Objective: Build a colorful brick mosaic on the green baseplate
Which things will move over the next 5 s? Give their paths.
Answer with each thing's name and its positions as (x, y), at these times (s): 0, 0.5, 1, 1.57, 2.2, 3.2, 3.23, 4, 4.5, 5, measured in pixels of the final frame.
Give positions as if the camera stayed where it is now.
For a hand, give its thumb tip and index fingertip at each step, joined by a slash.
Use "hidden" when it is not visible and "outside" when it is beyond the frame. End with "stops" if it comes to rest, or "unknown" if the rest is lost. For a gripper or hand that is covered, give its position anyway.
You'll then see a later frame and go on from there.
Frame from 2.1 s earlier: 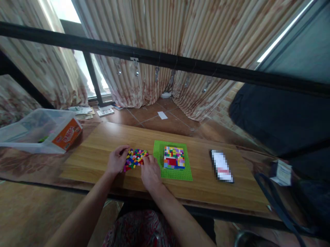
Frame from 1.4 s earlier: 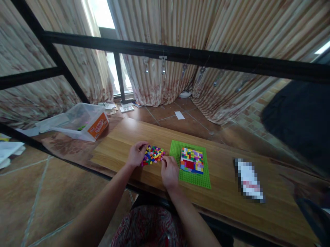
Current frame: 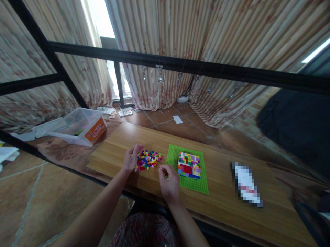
small toy brick: (160, 167) (195, 176) (194, 167) (192, 168) (196, 166) hidden hidden hidden hidden hidden
left hand: (138, 145)/(144, 147) (141, 146)/(145, 148) (142, 146)/(145, 148) (143, 148)/(145, 148) (143, 148)/(145, 148) (143, 148)/(146, 149) (143, 148)/(146, 149) (131, 149)/(135, 148) (137, 171)/(137, 171) (141, 170)/(139, 172)
right hand: (162, 169)/(159, 168) (197, 179)/(195, 176) (195, 169)/(192, 167) (194, 169)/(195, 167) (196, 167)/(196, 166) (197, 171)/(194, 169) (195, 171)/(192, 169) (164, 183)/(161, 181) (164, 184)/(160, 182) (178, 189)/(173, 187)

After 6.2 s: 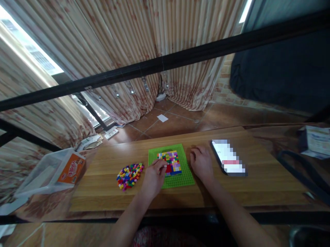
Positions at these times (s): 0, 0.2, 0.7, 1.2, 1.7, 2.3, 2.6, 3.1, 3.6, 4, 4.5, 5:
small toy brick: (166, 166) (168, 160) (170, 160) (172, 158) (171, 160) (171, 159) (170, 160) hidden hidden hidden hidden hidden
green baseplate with brick mosaic: (170, 165) (170, 165) (170, 165) (170, 165) (170, 165) (170, 165) (170, 165) (170, 165) (169, 166) (167, 171) stops
left hand: (164, 167)/(169, 167) (166, 165)/(171, 160) (169, 167)/(173, 159) (169, 167)/(174, 157) (169, 166)/(172, 158) (169, 166)/(172, 156) (169, 165)/(173, 157) (165, 167)/(169, 159) (181, 179)/(177, 162) (180, 186)/(175, 168) (184, 154)/(175, 144) (185, 153)/(177, 146)

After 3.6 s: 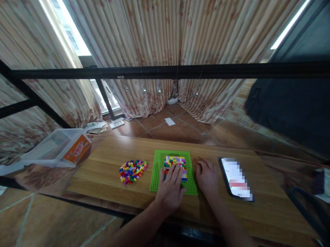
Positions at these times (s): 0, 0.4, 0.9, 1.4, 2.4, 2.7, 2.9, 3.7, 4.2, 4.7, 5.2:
left hand: (184, 187)/(184, 170) (182, 194)/(181, 175) (194, 163)/(185, 151) (194, 163)/(185, 153) (131, 176)/(135, 173) (133, 174)/(137, 174) (135, 173)/(139, 173) (171, 173)/(174, 176) (170, 174)/(176, 170) (171, 173)/(176, 170) (172, 172)/(177, 169)

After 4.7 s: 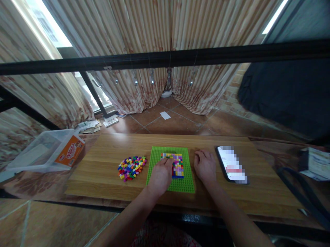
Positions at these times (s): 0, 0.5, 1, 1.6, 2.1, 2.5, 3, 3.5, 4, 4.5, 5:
small toy brick: hidden hidden hidden hidden hidden hidden hidden hidden (146, 166) (172, 166) (173, 166)
left hand: (170, 166)/(175, 163) (171, 165)/(176, 162) (171, 166)/(176, 161) (172, 172)/(178, 163) (170, 180)/(177, 168) (157, 177)/(161, 165) (134, 175)/(136, 172) (139, 172)/(142, 171) (147, 169)/(149, 169) (170, 168)/(174, 170) (171, 167)/(175, 170)

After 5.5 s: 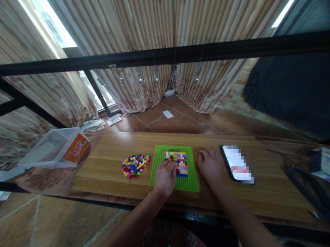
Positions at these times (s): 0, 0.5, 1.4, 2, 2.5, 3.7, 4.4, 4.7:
small toy brick: hidden hidden hidden hidden hidden hidden (157, 159) (163, 163)
left hand: (175, 166)/(179, 168) (174, 165)/(178, 164) (175, 163)/(179, 163) (143, 165)/(146, 163) (146, 158)/(147, 156) (148, 157)/(148, 157) (156, 161)/(160, 161) (160, 165)/(166, 163)

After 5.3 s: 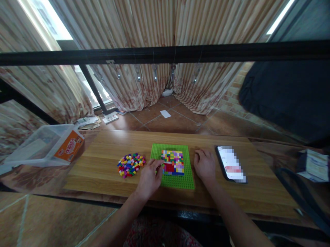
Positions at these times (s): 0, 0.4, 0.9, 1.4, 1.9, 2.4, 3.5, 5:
small toy brick: (163, 165) (165, 164) (170, 160) (170, 160) (170, 160) (171, 162) hidden hidden
left hand: (161, 166)/(165, 164) (164, 167)/(167, 166) (169, 165)/(171, 164) (169, 166)/(173, 162) (170, 164)/(171, 167) (171, 165)/(172, 169) (171, 173)/(175, 165) (130, 178)/(133, 176)

